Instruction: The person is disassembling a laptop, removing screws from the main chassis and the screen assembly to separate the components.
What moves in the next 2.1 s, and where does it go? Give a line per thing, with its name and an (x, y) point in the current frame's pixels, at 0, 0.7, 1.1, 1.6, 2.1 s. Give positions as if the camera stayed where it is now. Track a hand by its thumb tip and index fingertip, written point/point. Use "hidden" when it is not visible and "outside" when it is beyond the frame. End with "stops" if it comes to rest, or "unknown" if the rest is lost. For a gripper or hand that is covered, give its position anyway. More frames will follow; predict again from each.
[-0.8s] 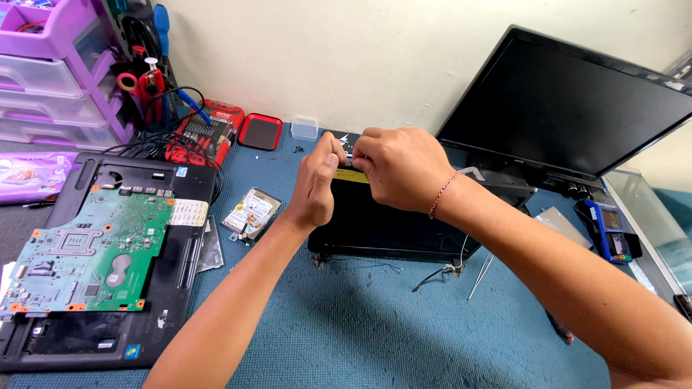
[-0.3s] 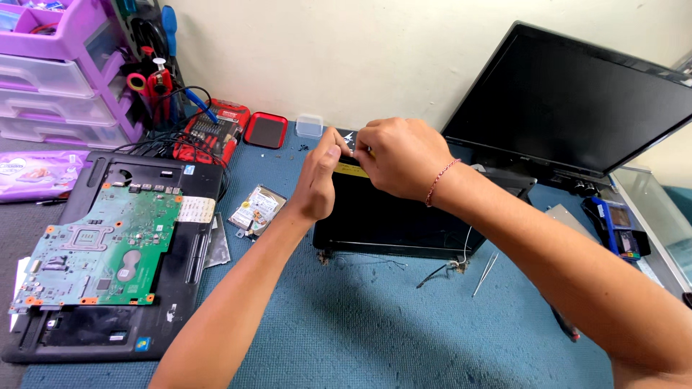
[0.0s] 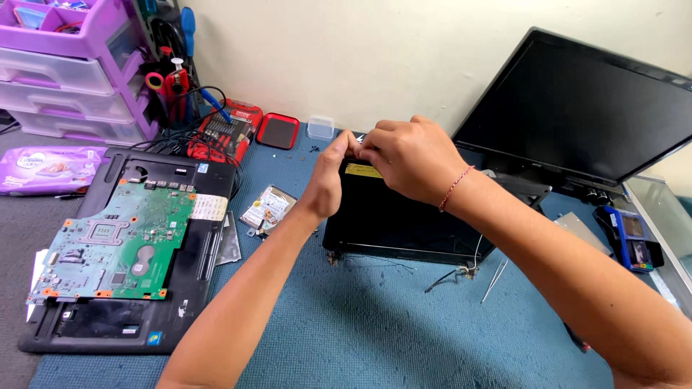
black laptop screen assembly: (419, 216) (417, 220) (424, 216) (454, 146) (519, 187)
left hand: (343, 144)/(361, 160) (342, 153)/(361, 172) (368, 198)/(369, 191) (405, 155)/(450, 134) (463, 184)/(491, 173)
right hand: (367, 155)/(375, 153) (349, 159)/(357, 160) (380, 138)/(386, 139) (541, 125)/(531, 118) (592, 192)/(589, 188)

